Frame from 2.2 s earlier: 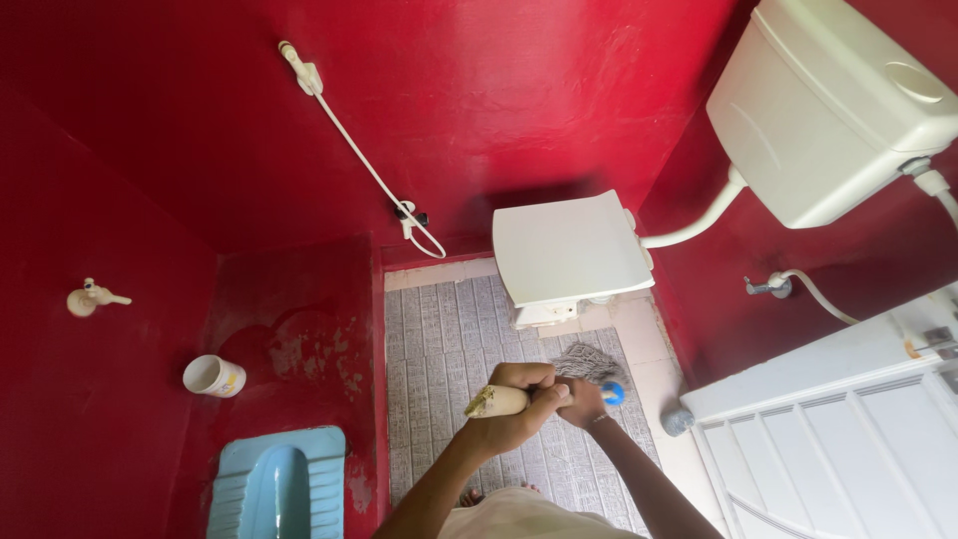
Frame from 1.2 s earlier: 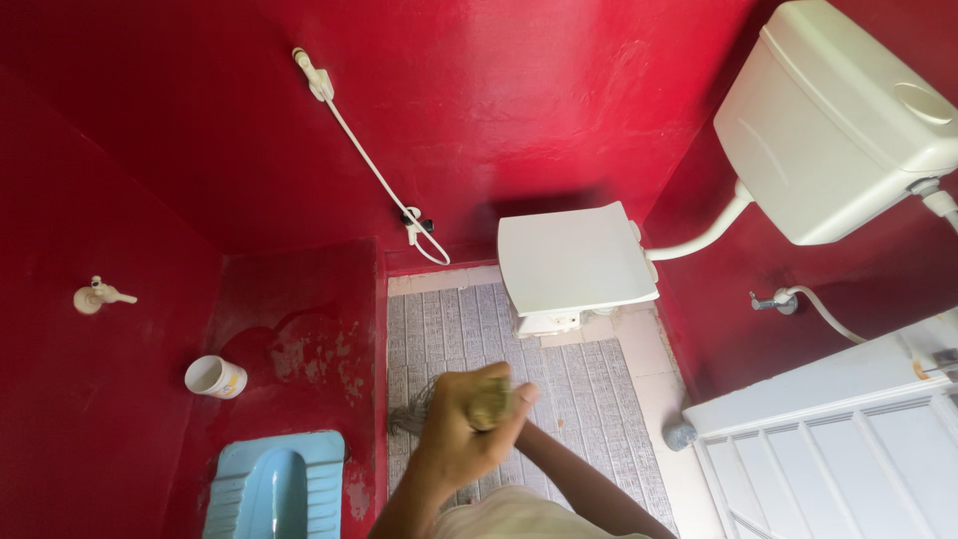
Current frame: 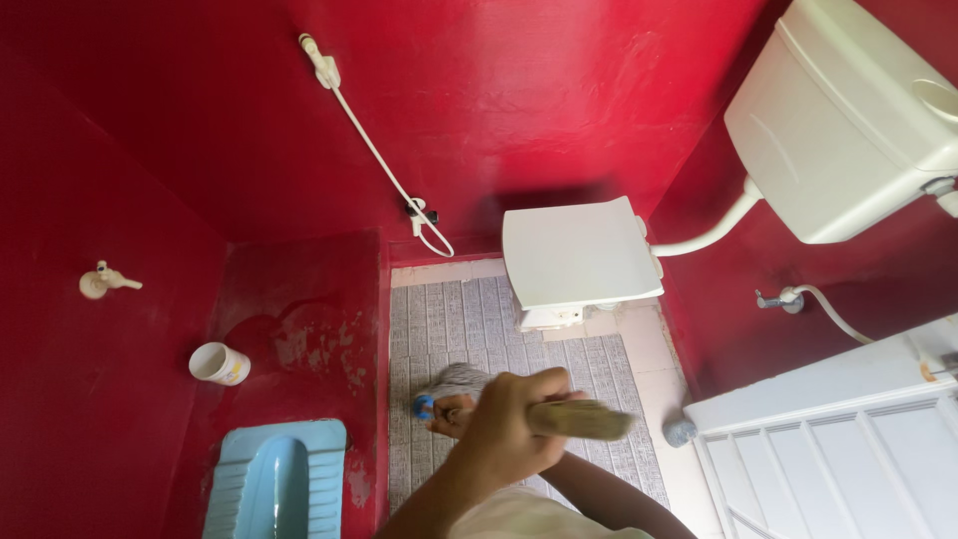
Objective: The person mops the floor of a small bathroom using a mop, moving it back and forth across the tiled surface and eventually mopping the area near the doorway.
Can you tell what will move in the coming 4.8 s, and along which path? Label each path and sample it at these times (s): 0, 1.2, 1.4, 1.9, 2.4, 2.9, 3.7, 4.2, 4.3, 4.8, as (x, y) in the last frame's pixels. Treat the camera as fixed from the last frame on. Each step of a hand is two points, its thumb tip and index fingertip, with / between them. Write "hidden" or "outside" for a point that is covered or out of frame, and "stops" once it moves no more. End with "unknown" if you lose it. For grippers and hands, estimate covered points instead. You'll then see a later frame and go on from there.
string mop with cream handle and blue cap: (464, 416) (585, 399) (552, 382) (462, 420) (521, 362) (514, 372) (449, 416) (536, 390) (552, 400) (520, 401)
left hand: (583, 404)/(564, 423) (621, 414)/(592, 430) (646, 432)/(610, 441) (600, 350)/(590, 357) (518, 308)/(504, 334) (508, 329)/(495, 353) (546, 399)/(524, 429) (525, 357)/(508, 382) (541, 369)/(518, 391) (607, 468)/(560, 475)
right hand: (455, 437)/(456, 434) (589, 393)/(578, 395) (584, 394)/(560, 386) (444, 417)/(453, 421) (525, 373)/(527, 362) (509, 382)/(513, 378) (444, 436)/(447, 426) (549, 393)/(548, 378) (560, 399)/(561, 391) (480, 424)/(475, 417)

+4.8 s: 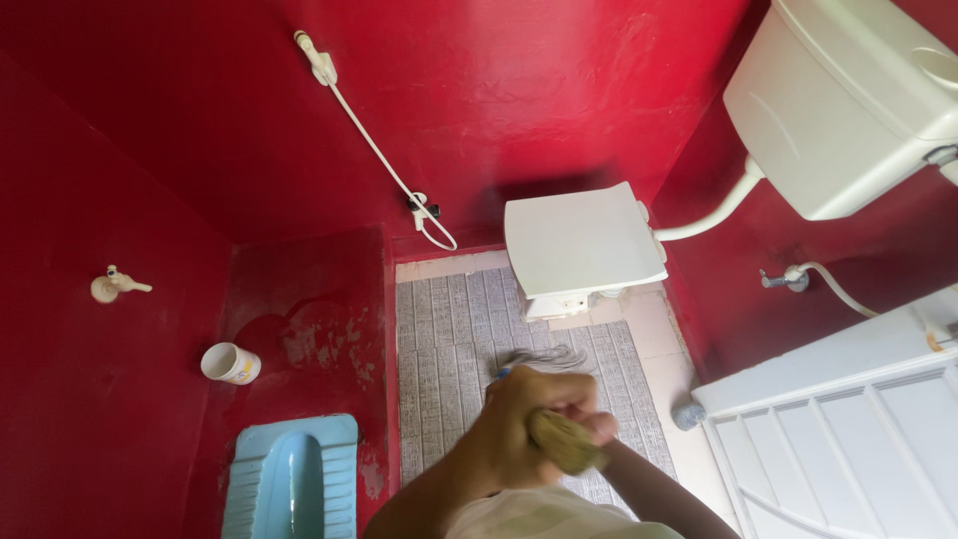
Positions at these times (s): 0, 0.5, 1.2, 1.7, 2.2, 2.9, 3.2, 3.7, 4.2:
string mop with cream handle and blue cap: (524, 382) (463, 399) (563, 377) (498, 413) (507, 373) (560, 386) (486, 417) (475, 420) (586, 385)
left hand: (608, 432)/(563, 442) (550, 375)/(543, 391) (562, 332)/(550, 357) (643, 432)/(638, 429) (514, 329)/(500, 361) (573, 388)/(548, 410) (624, 454)/(585, 464) (522, 395)/(487, 414) (583, 393)/(561, 398)
right hand: (487, 410)/(481, 403) (455, 430)/(444, 421) (564, 384)/(566, 381) (471, 434)/(479, 435) (484, 362)/(486, 359) (534, 379)/(535, 376) (472, 406)/(468, 401) (476, 415)/(470, 407) (565, 377)/(577, 375)

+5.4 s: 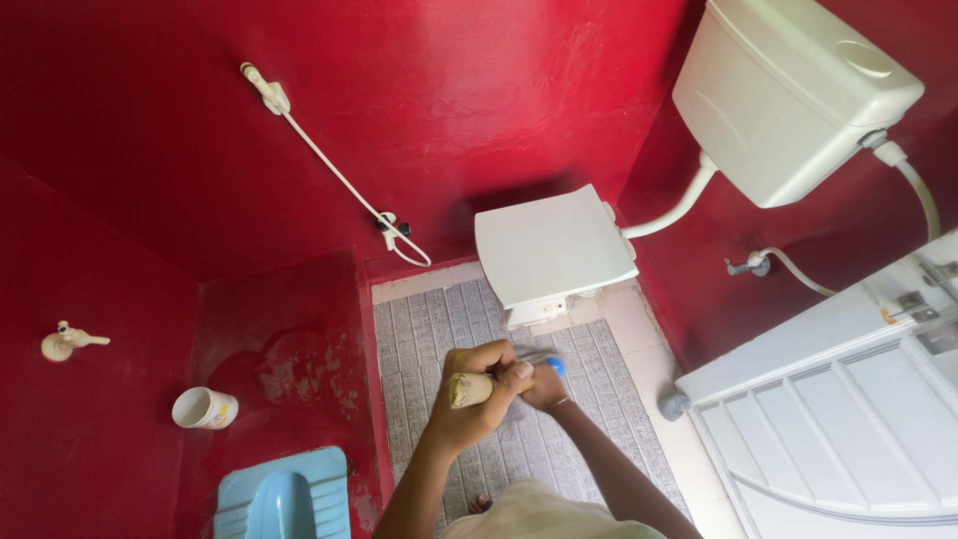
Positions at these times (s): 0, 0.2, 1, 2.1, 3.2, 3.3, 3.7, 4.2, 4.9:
string mop with cream handle and blue cap: (524, 382) (561, 385) (464, 437) (533, 391) (543, 383) (553, 385) (533, 394) (452, 440) (555, 385)
left hand: (530, 370)/(507, 394) (554, 384)/(530, 399) (606, 449)/(571, 461) (534, 383)/(511, 410) (520, 363)/(510, 380) (525, 373)/(512, 387) (538, 413)/(505, 425) (576, 419)/(556, 428) (537, 386)/(514, 395)
right hand: (507, 377)/(512, 374) (556, 368)/(563, 375) (443, 438)/(449, 431) (506, 395)/(512, 397) (545, 372)/(549, 370) (559, 373)/(565, 376) (489, 406)/(498, 409) (438, 458)/(443, 449) (553, 369)/(561, 374)

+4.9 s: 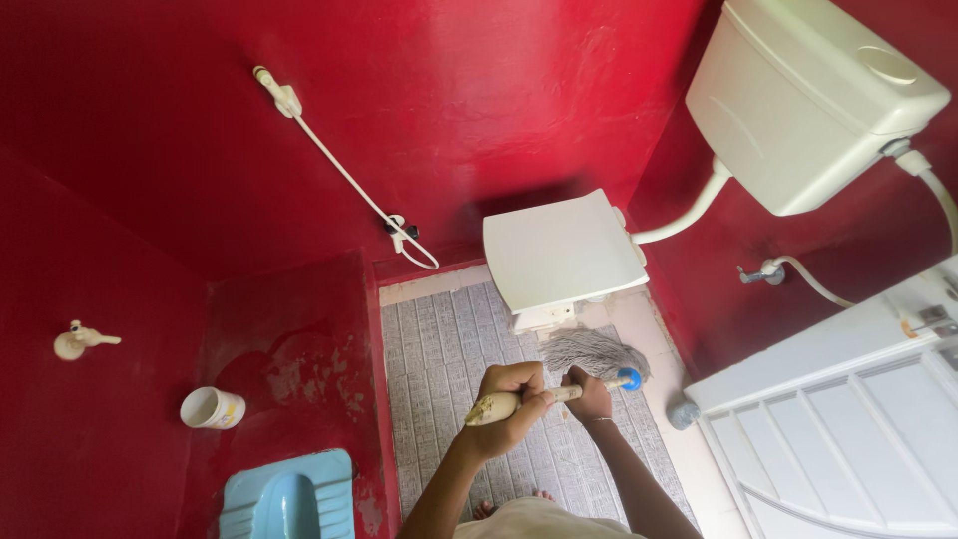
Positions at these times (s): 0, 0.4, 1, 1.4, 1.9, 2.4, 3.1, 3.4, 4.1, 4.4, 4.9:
string mop with cream handle and blue cap: (564, 394) (514, 401) (461, 447) (558, 404) (492, 429) (462, 398) (549, 399) (527, 417) (500, 406) (556, 392) (504, 446)
left hand: (548, 398)/(524, 407) (568, 466)/(525, 485) (557, 461)/(510, 483) (565, 447)/(532, 457) (514, 520)/(451, 526) (509, 396)/(472, 431) (529, 375)/(512, 400) (583, 406)/(551, 440) (518, 354)/(485, 395) (555, 353)/(530, 383) (558, 464)/(508, 495)
right hand: (561, 376)/(569, 382) (490, 388)/(500, 393) (469, 472)/(478, 468) (543, 390)/(550, 393) (472, 418)/(489, 423) (420, 461)/(421, 449) (552, 386)/(559, 394) (477, 416)/(483, 418) (490, 422)/(492, 416) (555, 393)/(552, 385) (471, 438)/(475, 433)

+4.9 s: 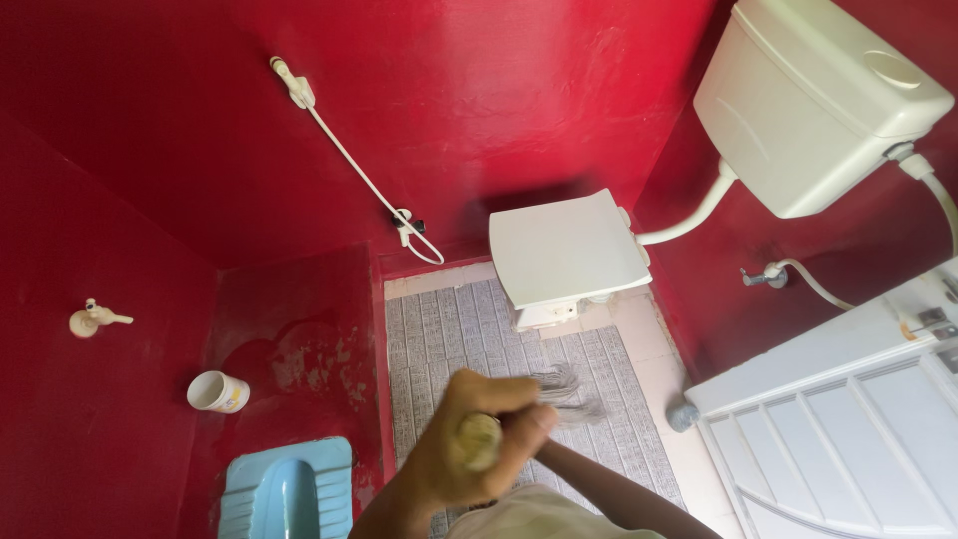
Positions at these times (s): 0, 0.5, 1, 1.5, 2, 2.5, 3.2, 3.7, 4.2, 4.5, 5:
string mop with cream handle and blue cap: (501, 422) (444, 438) (540, 394) (533, 394) (463, 469) (525, 404) (528, 409) (461, 466) (533, 400) (571, 416) (494, 413)
left hand: (550, 420)/(502, 449) (553, 456)/(531, 454) (518, 432)/(497, 427) (554, 459)/(518, 459) (604, 487)/(578, 495) (575, 454)/(529, 471) (557, 467)/(518, 486) (585, 475)/(554, 475) (534, 415)/(509, 437) (548, 411)/(528, 438) (661, 475)/(594, 469)
right hand: (470, 422)/(475, 417) (431, 444)/(441, 434) (532, 382)/(540, 392) (512, 386)/(522, 396) (442, 488)/(447, 485) (506, 387)/(513, 395) (511, 389)/(524, 399) (452, 507)/(465, 500) (520, 398)/(525, 400) (558, 405)/(567, 410) (472, 424)/(490, 423)

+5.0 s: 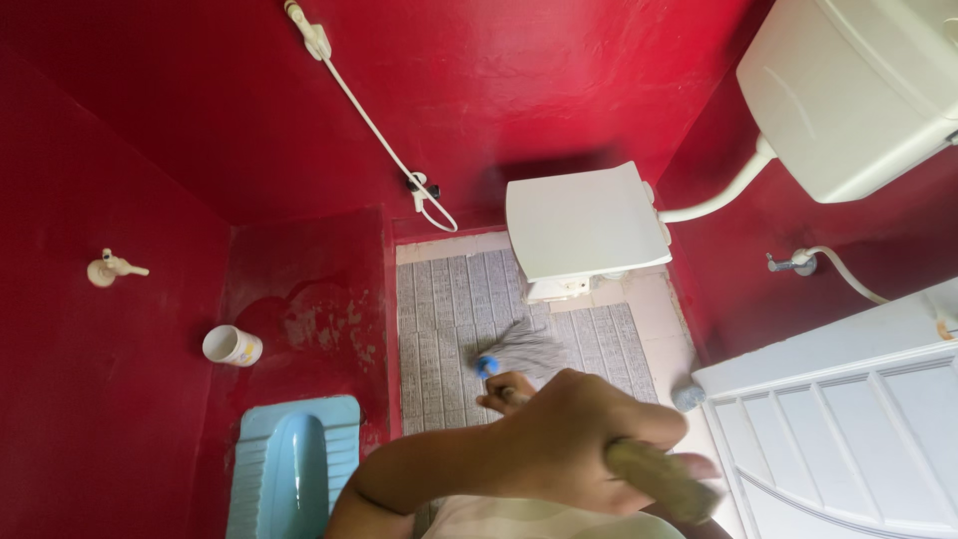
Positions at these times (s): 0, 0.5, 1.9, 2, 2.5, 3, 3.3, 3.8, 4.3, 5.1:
string mop with cream handle and blue cap: (507, 394) (514, 383) (492, 300) (496, 350) (535, 362) (555, 349) (489, 344) (574, 358) (461, 421) (547, 383)
left hand: (694, 483)/(620, 471) (573, 388)/(517, 407) (549, 292)/(531, 325) (529, 253)/(506, 295) (563, 312)/(546, 352) (638, 367)/(606, 381) (570, 329)/(536, 367) (576, 308)/(545, 354) (656, 452)/(603, 457) (507, 368)/(471, 404)
right hand: (481, 398)/(498, 399) (467, 388)/(478, 385) (454, 371)/(461, 372) (478, 362)/(485, 368) (523, 361)/(523, 360) (451, 407)/(448, 400) (490, 381)/(486, 373) (573, 352)/(579, 360) (458, 391)/(462, 389) (553, 367)/(559, 371)

